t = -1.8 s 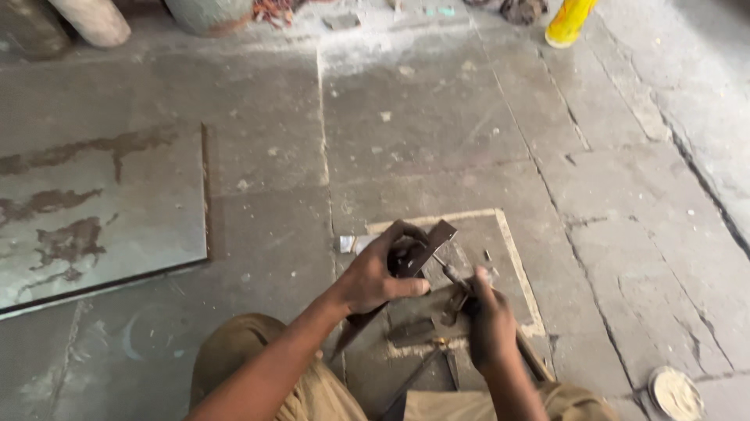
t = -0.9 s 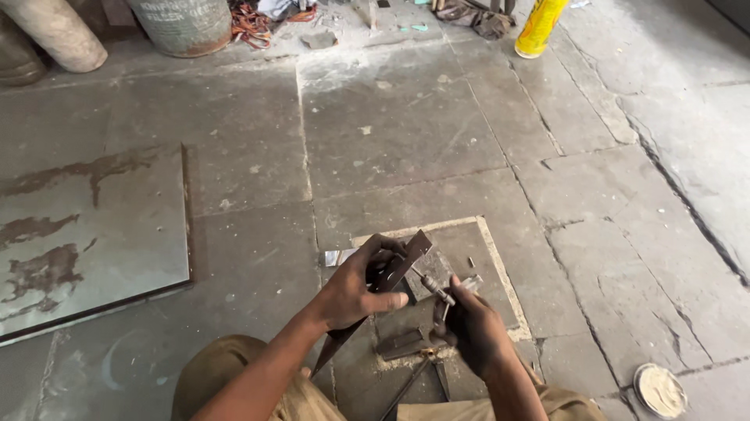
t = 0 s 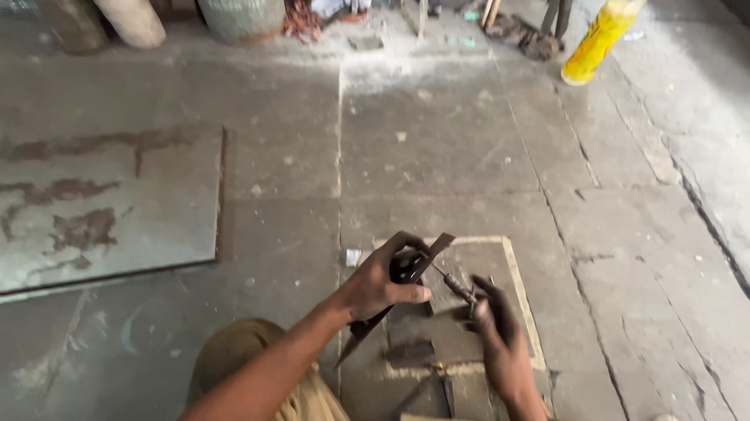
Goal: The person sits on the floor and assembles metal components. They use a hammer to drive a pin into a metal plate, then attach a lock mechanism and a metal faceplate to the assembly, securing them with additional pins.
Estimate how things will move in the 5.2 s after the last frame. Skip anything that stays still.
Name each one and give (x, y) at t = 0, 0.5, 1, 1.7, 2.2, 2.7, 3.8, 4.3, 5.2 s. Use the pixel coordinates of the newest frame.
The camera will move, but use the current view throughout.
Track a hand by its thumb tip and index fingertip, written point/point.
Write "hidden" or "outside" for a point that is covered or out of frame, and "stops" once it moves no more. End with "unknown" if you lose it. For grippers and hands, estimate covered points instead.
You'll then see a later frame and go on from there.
rusty metal lock plate: (401, 290) (402, 290) (404, 296) (397, 296) (421, 298) (427, 303) (429, 318) (428, 315) (423, 316)
bunch of long metal keys: (461, 290) (464, 299) (461, 301) (454, 303) (459, 318) hidden hidden hidden hidden
left hand: (428, 296)/(423, 254) (425, 301)/(428, 260) (427, 308)/(429, 261) (423, 312)/(426, 260) (422, 331)/(430, 275) (425, 345)/(436, 275) (424, 361)/(442, 291) (425, 362)/(441, 291) (431, 351)/(434, 276)
right hand: (482, 307)/(476, 291) (487, 318)/(482, 306) (486, 296)/(457, 315) (470, 297)/(450, 316) (442, 315)/(444, 308) (437, 321)/(452, 296) (453, 318)/(466, 293) (456, 327)/(454, 309) (446, 329)/(456, 309)

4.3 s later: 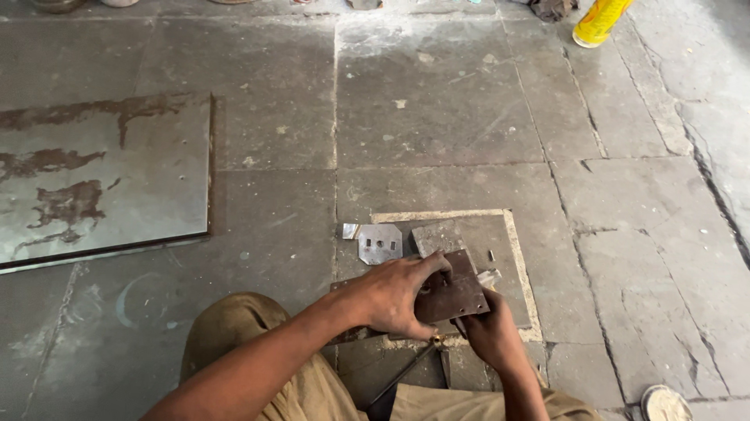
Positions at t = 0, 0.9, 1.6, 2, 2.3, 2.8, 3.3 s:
rusty metal lock plate: (431, 295) (425, 296) (390, 270) (396, 270) (406, 258) (405, 227) (414, 235)
bunch of long metal keys: hidden hidden (507, 273) (480, 286) (425, 275) (429, 263) (430, 285)
left hand: (426, 341)/(445, 271) (432, 331)/(438, 255) (403, 256)/(390, 251) (415, 249)/(394, 249) (422, 238)/(405, 236) (415, 222)/(417, 209) (422, 230)/(420, 219)
right hand: (457, 306)/(455, 288) (446, 307)/(456, 287) (503, 285)/(510, 273) (465, 288)/(474, 279) (424, 288)/(422, 269) (438, 272)/(438, 249) (431, 280)/(423, 263)

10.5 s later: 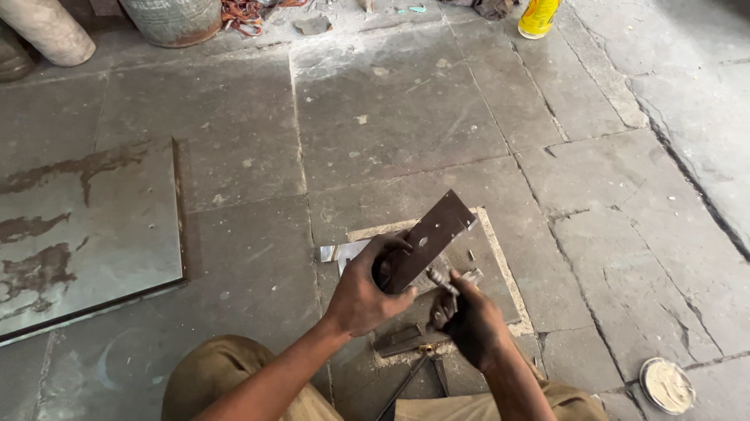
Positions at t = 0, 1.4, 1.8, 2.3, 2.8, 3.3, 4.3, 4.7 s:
rusty metal lock plate: (416, 251) (406, 255) (412, 258) (401, 258) (409, 259) (401, 261) (438, 284) (440, 283)
left hand: (413, 295)/(407, 251) (420, 289)/(401, 245) (422, 297)/(408, 268) (415, 287)/(402, 255) (421, 290)/(408, 263) (414, 286)/(400, 256) (424, 328)/(426, 269) (427, 326)/(426, 269)
right hand: (470, 266)/(445, 280) (461, 289)/(465, 275) (452, 289)/(453, 277) (454, 297)/(462, 277) (466, 305)/(471, 282) (460, 294)/(453, 285) (435, 310)/(438, 291) (440, 308)/(443, 294)

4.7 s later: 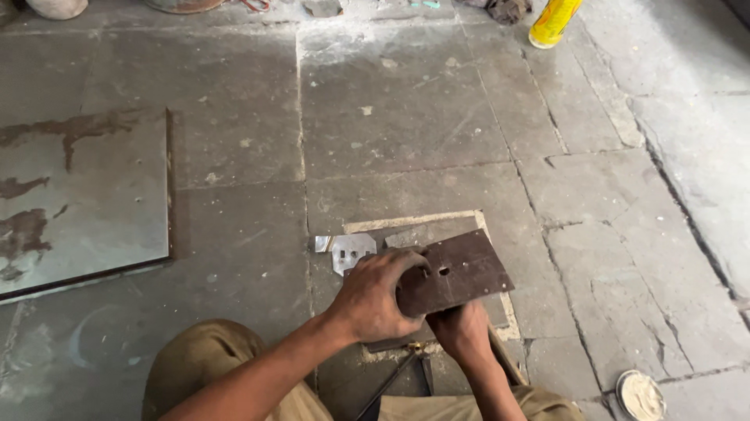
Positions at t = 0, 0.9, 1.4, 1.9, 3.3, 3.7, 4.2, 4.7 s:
rusty metal lock plate: (436, 281) (434, 290) (432, 295) (431, 294) (434, 289) (428, 294) (429, 284) (383, 268)
left hand: (419, 323)/(423, 266) (420, 333)/(426, 262) (421, 341)/(430, 266) (416, 342)/(426, 271) (425, 340)/(425, 271) (421, 333)/(418, 274) (426, 324)/(414, 271) (368, 242)/(360, 267)
right hand: (429, 304)/(433, 290) (437, 306)/(432, 299) (441, 303)/(436, 298) (433, 306)/(431, 297) (437, 305)/(436, 292) (428, 309)/(432, 288) (425, 309)/(434, 288) (472, 260)/(480, 258)

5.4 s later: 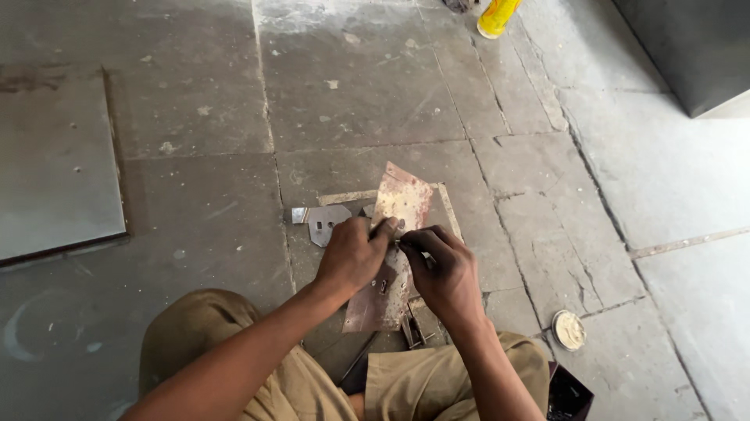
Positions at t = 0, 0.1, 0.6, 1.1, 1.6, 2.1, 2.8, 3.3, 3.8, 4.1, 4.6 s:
rusty metal lock plate: (388, 248) (386, 248) (382, 237) (383, 249) (382, 277) (367, 269) (412, 301) (409, 299) (408, 299) (387, 296) (365, 285)
left hand: (393, 223)/(373, 247) (393, 224)/(370, 248) (387, 213)/(367, 238) (386, 224)/(370, 246) (392, 246)/(364, 263) (376, 254)/(344, 266) (422, 272)/(408, 272) (419, 271)/(404, 278) (417, 273)/(401, 278) (399, 273)/(382, 270) (366, 269)/(354, 263)
right hand: (404, 245)/(404, 237) (400, 247)/(401, 242) (390, 236)/(402, 245) (391, 248)/(394, 245) (400, 263)/(406, 279) (416, 282)/(418, 293) (424, 294)/(432, 298) (424, 295)/(426, 298) (421, 298)/(426, 296) (409, 299)/(419, 296) (419, 301)/(422, 303)

